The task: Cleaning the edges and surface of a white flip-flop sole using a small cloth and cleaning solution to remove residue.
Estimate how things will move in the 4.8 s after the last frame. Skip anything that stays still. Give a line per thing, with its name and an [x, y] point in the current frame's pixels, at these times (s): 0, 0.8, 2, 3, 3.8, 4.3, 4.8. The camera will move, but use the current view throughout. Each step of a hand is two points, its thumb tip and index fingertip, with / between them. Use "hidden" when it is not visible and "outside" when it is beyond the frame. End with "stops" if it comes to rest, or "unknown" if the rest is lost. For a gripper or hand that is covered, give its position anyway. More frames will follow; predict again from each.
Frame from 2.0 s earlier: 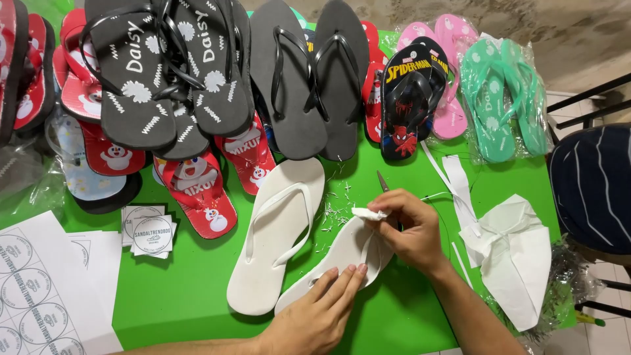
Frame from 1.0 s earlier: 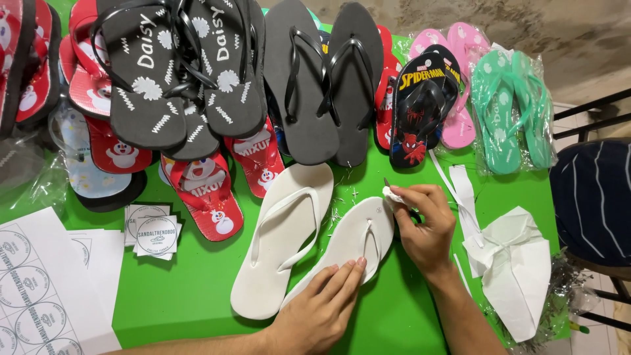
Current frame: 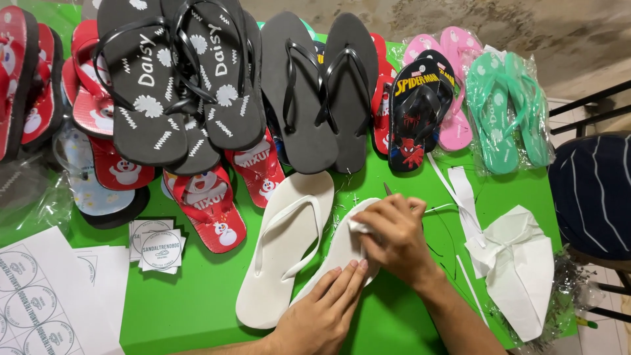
small white cloth wad: [359, 226] [372, 208] [349, 245] [367, 206] [348, 235] [338, 255] [368, 200]
right hand: [359, 230]/[356, 218] [374, 211]/[367, 204] [354, 247]/[346, 244] [368, 206]/[363, 203] [356, 237]/[341, 232] [343, 253]/[333, 254] [368, 200]/[364, 200]

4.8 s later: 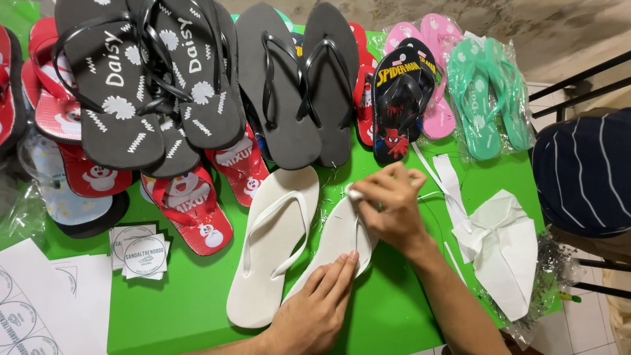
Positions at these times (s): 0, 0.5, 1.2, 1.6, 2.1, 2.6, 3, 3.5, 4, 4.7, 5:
small white cloth wad: [354, 193] [359, 188] [353, 203] [364, 207] [340, 219] [330, 247] [332, 259] [333, 251] [347, 209] [342, 217] [332, 241]
left hand: [338, 304]/[353, 270] [339, 304]/[354, 269] [343, 303]/[355, 267] [344, 300]/[355, 266] [346, 303]/[353, 270] [344, 306]/[349, 279] [345, 307]/[347, 285] [342, 306]/[349, 278] [341, 304]/[349, 281] [339, 305]/[348, 278] [340, 304]/[350, 276]
right hand: [354, 193]/[350, 193] [360, 189]/[355, 186] [358, 208]/[349, 203] [365, 209]/[359, 207] [343, 219]/[336, 216] [343, 247]/[326, 244] [341, 251]/[330, 258] [343, 248]/[329, 249] [350, 209]/[341, 207] [347, 221]/[338, 215] [339, 242]/[324, 238]

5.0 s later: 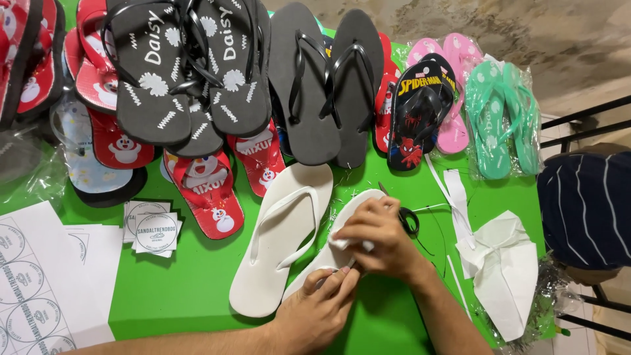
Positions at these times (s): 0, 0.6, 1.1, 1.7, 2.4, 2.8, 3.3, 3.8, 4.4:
white flip-flop: [335, 251] [335, 252] [338, 252] [338, 252] [344, 250] [348, 250] [344, 242] [347, 232] [344, 234]
small white cloth wad: [341, 243] [359, 207] [376, 193] [342, 246] [408, 181] [397, 196] [381, 234] [369, 206] [346, 242]
left hand: [343, 306]/[355, 279] [340, 307]/[351, 284] [341, 305]/[352, 281] [343, 306]/[357, 278] [343, 305]/[353, 283] [349, 302]/[366, 272] [335, 293]/[352, 254] [342, 318]/[351, 298] [349, 317]/[351, 291]
right hand: [348, 245]/[334, 239] [360, 213]/[356, 203] [370, 195]/[374, 188] [349, 241]/[342, 234] [401, 181]/[402, 177] [405, 196]/[407, 178] [389, 237]/[379, 231] [368, 209]/[369, 205] [340, 246]/[343, 238]

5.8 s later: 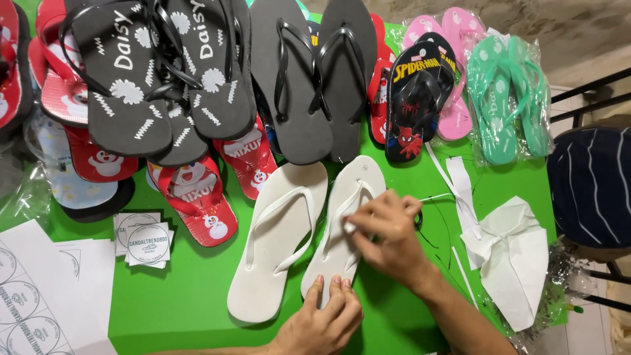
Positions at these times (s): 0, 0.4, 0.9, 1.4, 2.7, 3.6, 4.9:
small white cloth wad: [350, 226] [340, 230] [342, 247] [362, 215] [363, 219] [397, 185] [361, 211]
right hand: [346, 227]/[342, 223] [339, 233]/[334, 228] [343, 255]/[336, 243] [358, 218]/[359, 209] [380, 211]/[363, 215] [393, 187]/[395, 180] [361, 213]/[357, 204]

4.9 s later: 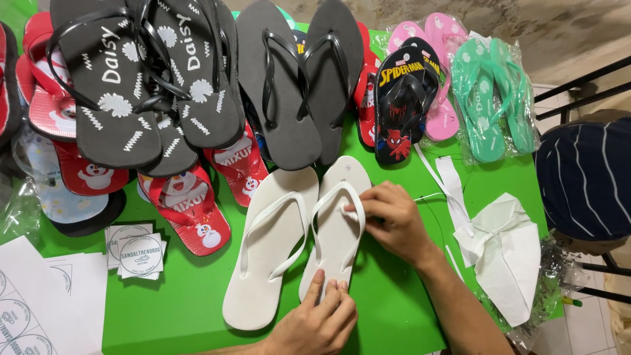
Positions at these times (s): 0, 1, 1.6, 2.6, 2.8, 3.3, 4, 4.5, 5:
white flip-flop: [336, 230] [335, 235] [337, 244] [337, 246] [338, 246] [337, 246] [343, 225] [342, 227] [348, 228]
small white cloth wad: [351, 214] [373, 202] [373, 202] [363, 196] [370, 185] [357, 197] [356, 224] [348, 234] [338, 293]
left hand: [347, 309]/[347, 295] [345, 307]/[343, 307] [350, 312]/[340, 321] [354, 316]/[340, 323] [351, 316]/[342, 323] [351, 317]/[346, 322] [351, 319]/[356, 304] [352, 344]/[352, 324] [343, 342]/[342, 326]
right hand: [351, 216]/[346, 208] [370, 207]/[363, 199] [369, 204]/[365, 202] [364, 199]/[357, 190] [373, 188]/[365, 182] [356, 201]/[351, 190] [366, 225]/[351, 223] [352, 232]/[346, 231] [338, 291]/[340, 294]

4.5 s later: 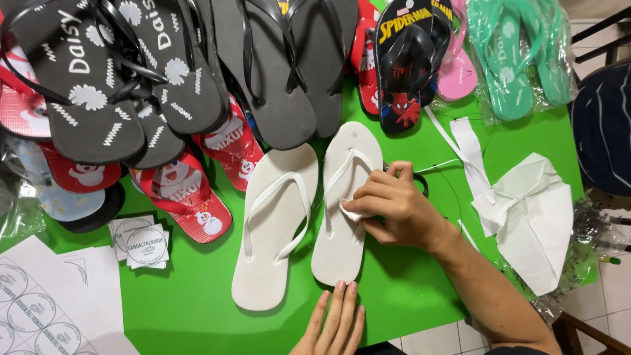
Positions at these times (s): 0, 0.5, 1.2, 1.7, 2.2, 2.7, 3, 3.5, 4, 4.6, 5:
white flip-flop: [346, 204] [352, 206] [354, 191] [352, 192] [351, 189] stops
small white cloth wad: [351, 212] [344, 273] [344, 257] [347, 249] [335, 261] [331, 243] [322, 251] [320, 252] [331, 219] [324, 240] [334, 219]
left hand: [360, 323]/[361, 303] [352, 322]/[350, 305] [353, 325]/[351, 294] [351, 316]/[349, 293] [351, 315]/[350, 292] [347, 309]/[350, 290] [344, 307]/[352, 291] [348, 309]/[355, 294] stops
right hand: [356, 209]/[348, 209] [343, 271]/[345, 275] [347, 255]/[341, 254] [342, 246]/[345, 244] [330, 258]/[334, 254] [340, 241]/[329, 237] [316, 255]/[319, 246] [320, 254]/[317, 248] [335, 219]/[330, 216] [319, 240]/[322, 237] [333, 221]/[331, 217]

